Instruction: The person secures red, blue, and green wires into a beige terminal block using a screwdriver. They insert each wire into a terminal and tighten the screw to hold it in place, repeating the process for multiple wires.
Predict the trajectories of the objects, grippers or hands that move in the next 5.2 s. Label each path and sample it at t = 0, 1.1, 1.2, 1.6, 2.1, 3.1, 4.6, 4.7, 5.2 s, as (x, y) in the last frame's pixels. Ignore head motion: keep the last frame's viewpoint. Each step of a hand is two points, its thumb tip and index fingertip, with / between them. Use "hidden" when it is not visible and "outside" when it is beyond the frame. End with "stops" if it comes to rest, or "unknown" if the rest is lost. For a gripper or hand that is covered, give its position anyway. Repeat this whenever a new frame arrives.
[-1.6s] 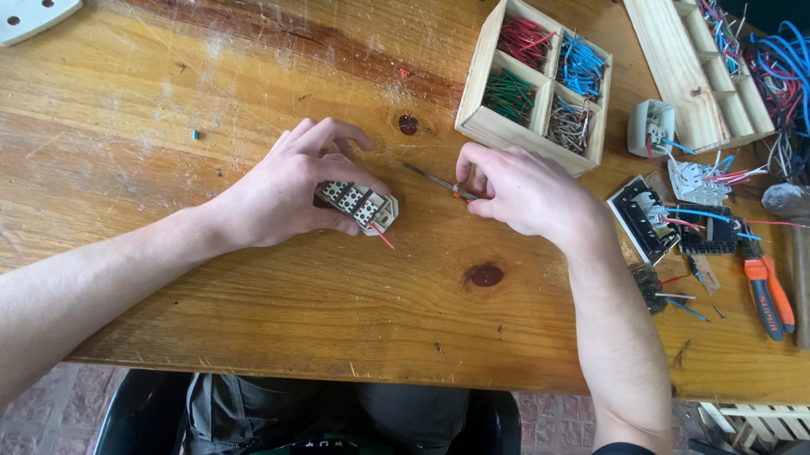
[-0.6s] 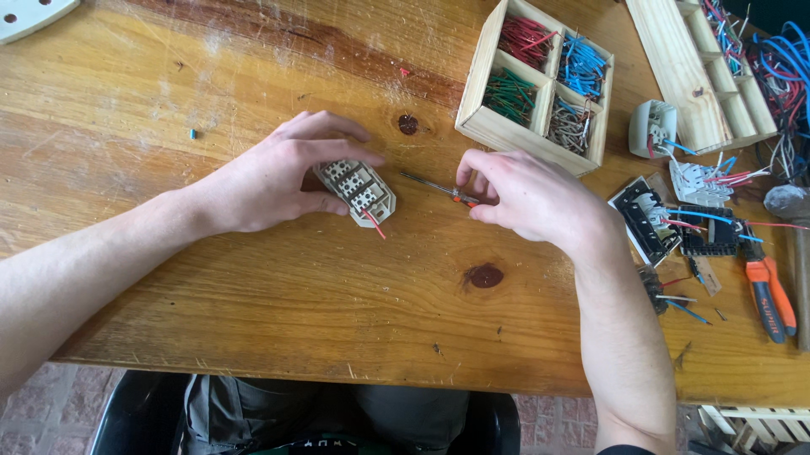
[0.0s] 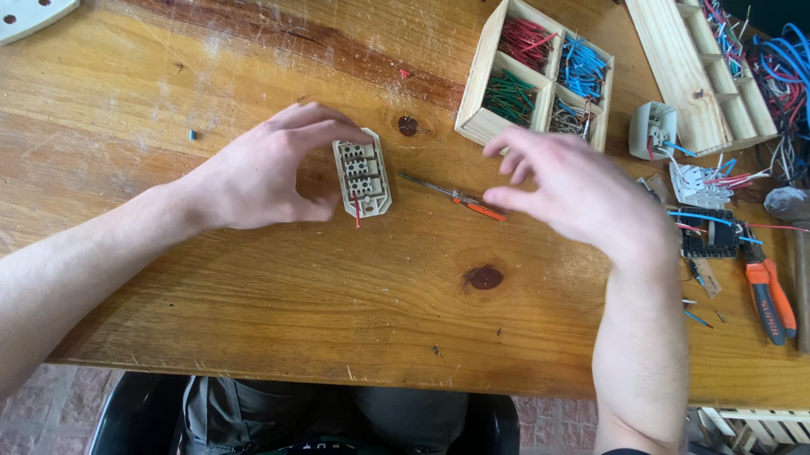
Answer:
beige terminal block with red wire: (361, 173) (362, 183) (363, 186) (366, 193) (367, 195) stops
orange-handled screwdriver: (456, 196) (452, 191) (452, 179) (438, 165) (385, 172) (369, 185) (369, 166) (357, 162) (353, 191)
left hand: (325, 203)/(371, 141) (347, 204)/(370, 146) (348, 210)/(372, 150) (360, 231)/(378, 163) (359, 234)/(381, 168) (359, 234)/(382, 161) (361, 236)/(376, 169) (358, 231)/(379, 168) (357, 229)/(352, 191)
right hand: (488, 202)/(486, 160) (475, 214)/(474, 199) (475, 202)/(469, 186) (464, 156)/(473, 101) (408, 167)/(400, 95) (387, 176)/(346, 136) (346, 172)/(337, 129) (355, 174)/(351, 90) (366, 195)/(323, 155)

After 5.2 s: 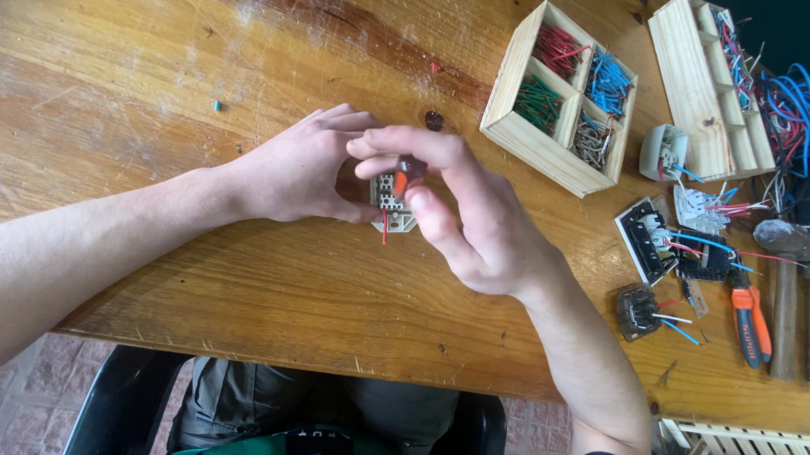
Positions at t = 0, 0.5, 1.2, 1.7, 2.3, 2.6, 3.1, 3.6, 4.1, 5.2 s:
orange-handled screwdriver: (402, 182) (408, 177) (516, 102) (441, 139) stops
short blue wire: hidden hidden hidden hidden hidden hidden (626, 83) (610, 63) (431, 231) (413, 223)
left hand: (379, 219)/(377, 181) (382, 226)/(387, 170) (380, 225)/(410, 157) (373, 230)/(413, 170) (371, 229)/(412, 171) (371, 229)/(409, 169) (370, 228)/(410, 169) (374, 234)/(410, 173) (388, 232)/(405, 167) (388, 225)/(406, 174)
right hand: (416, 188)/(379, 142) (431, 168)/(389, 137) (533, 119)/(567, 99) (447, 180)/(461, 170) (635, 73)/(625, 50) (614, 87)/(594, 74) (623, 83)/(623, 78) (600, 82)/(619, 39) (429, 240)/(430, 227) (417, 233)/(413, 227)

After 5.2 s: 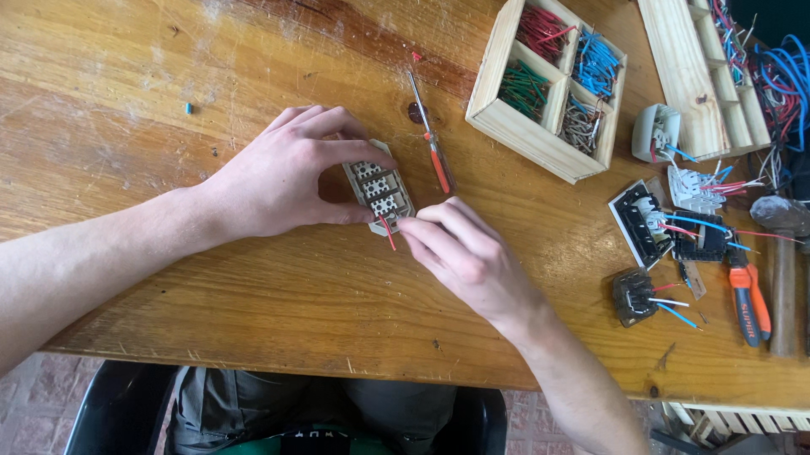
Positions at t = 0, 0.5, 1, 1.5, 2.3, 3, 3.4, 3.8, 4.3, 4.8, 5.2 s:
short blue wire: (400, 220) (400, 217) (401, 214) (402, 211) (409, 204) (406, 201) hidden hidden hidden (406, 204) (406, 203)
right hand: (405, 229)/(400, 224) (411, 222)/(404, 212) (403, 222)/(405, 218) (405, 215)/(407, 212) (413, 221)/(413, 206) (413, 205)/(414, 211) (406, 204)/(412, 203) (404, 205)/(408, 205) (402, 205)/(409, 205) (409, 210)/(412, 211) (411, 208)/(417, 219)

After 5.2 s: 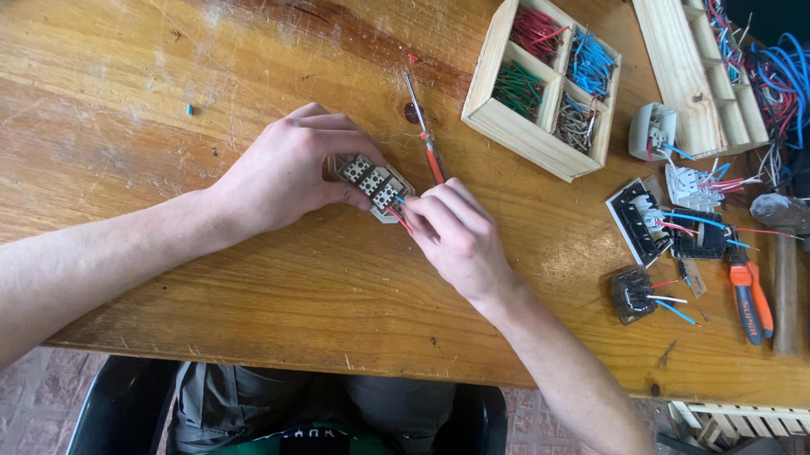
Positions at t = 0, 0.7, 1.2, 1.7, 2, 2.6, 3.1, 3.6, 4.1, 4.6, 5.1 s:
orange-handled screwdriver: (425, 135) (425, 135) (425, 135) (425, 135) (425, 135) (425, 135) (416, 149) (480, 164) (476, 167) (457, 175) (402, 163)
short blue wire: (401, 200) (403, 197) (408, 197) (413, 196) (406, 194) (407, 202) (399, 204) (396, 210) (385, 230) (378, 236) (379, 238)
left hand: (369, 209)/(382, 167) (374, 213)/(379, 167) (375, 212)/(379, 167) (374, 210)/(378, 166) (377, 210)/(379, 166) (368, 194)/(392, 150) (381, 222)/(389, 124) (360, 224)/(387, 144) (352, 240)/(389, 158) (350, 241)/(388, 162) (359, 239)/(388, 194)
right hand: (407, 204)/(412, 215) (405, 205)/(409, 200) (406, 196)/(420, 212) (412, 204)/(412, 192) (411, 199)/(413, 193) (415, 196)/(410, 193) (438, 189)/(441, 152) (548, 143)/(527, 140) (552, 160)/(533, 147) (465, 168)/(489, 127) (407, 166)/(405, 96)

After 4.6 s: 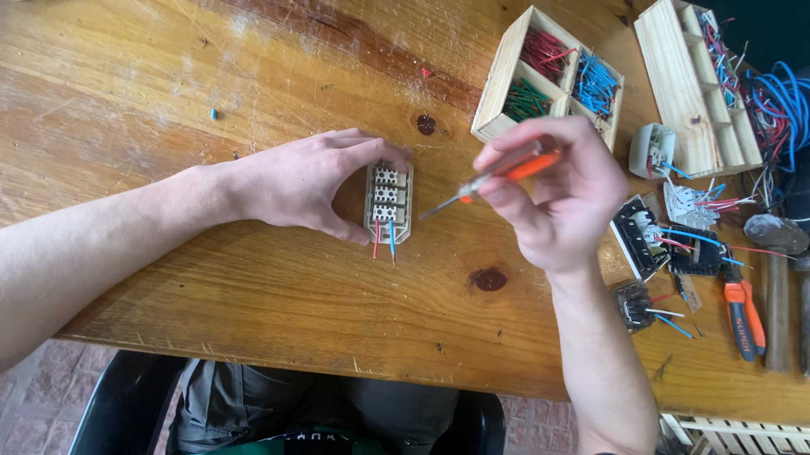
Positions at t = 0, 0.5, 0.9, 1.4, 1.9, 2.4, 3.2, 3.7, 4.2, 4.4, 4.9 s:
orange-handled screwdriver: (480, 186) (428, 173) (421, 172) (408, 176) (403, 178) (406, 179) (414, 176) (408, 181) (408, 188) stops
left hand: (364, 246)/(405, 170) (374, 243)/(404, 201) (376, 246)/(409, 193) (376, 244)/(410, 191) (376, 245)/(406, 191) (375, 245)/(410, 189) (373, 244)/(406, 192) (374, 244)/(405, 187) (375, 245)/(409, 183) (375, 245)/(415, 184) (378, 245)/(404, 186)
right hand: (487, 179)/(509, 142) (435, 175)/(433, 110) (423, 180)/(421, 105) (419, 183)/(419, 130) (419, 183)/(414, 132) (422, 184)/(418, 136) (434, 177)/(429, 132) (425, 180)/(420, 140) (446, 175)/(419, 154) (439, 177)/(422, 149) (404, 189)/(417, 154)

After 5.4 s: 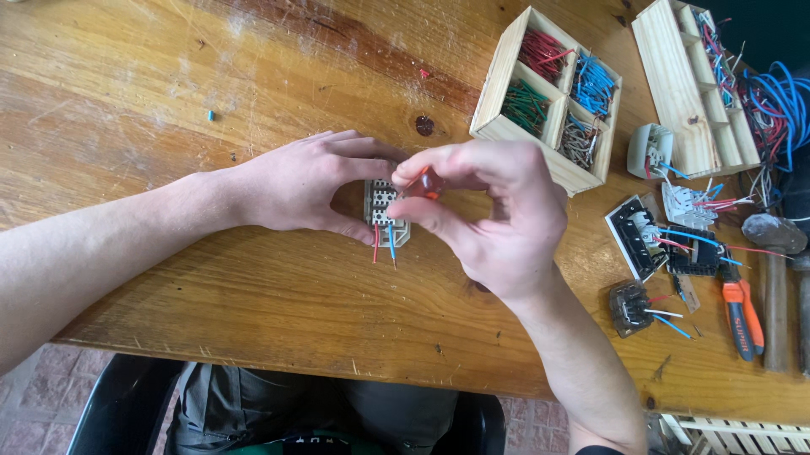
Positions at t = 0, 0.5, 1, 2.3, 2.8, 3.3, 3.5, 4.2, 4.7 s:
right hand: (396, 206)/(451, 166) (397, 207)/(402, 170) (385, 230)/(408, 171) (405, 214)/(407, 171) (426, 214)/(399, 160) (398, 223)/(450, 180) (416, 212)/(414, 154) (412, 222)/(432, 144) (417, 193)/(408, 148)

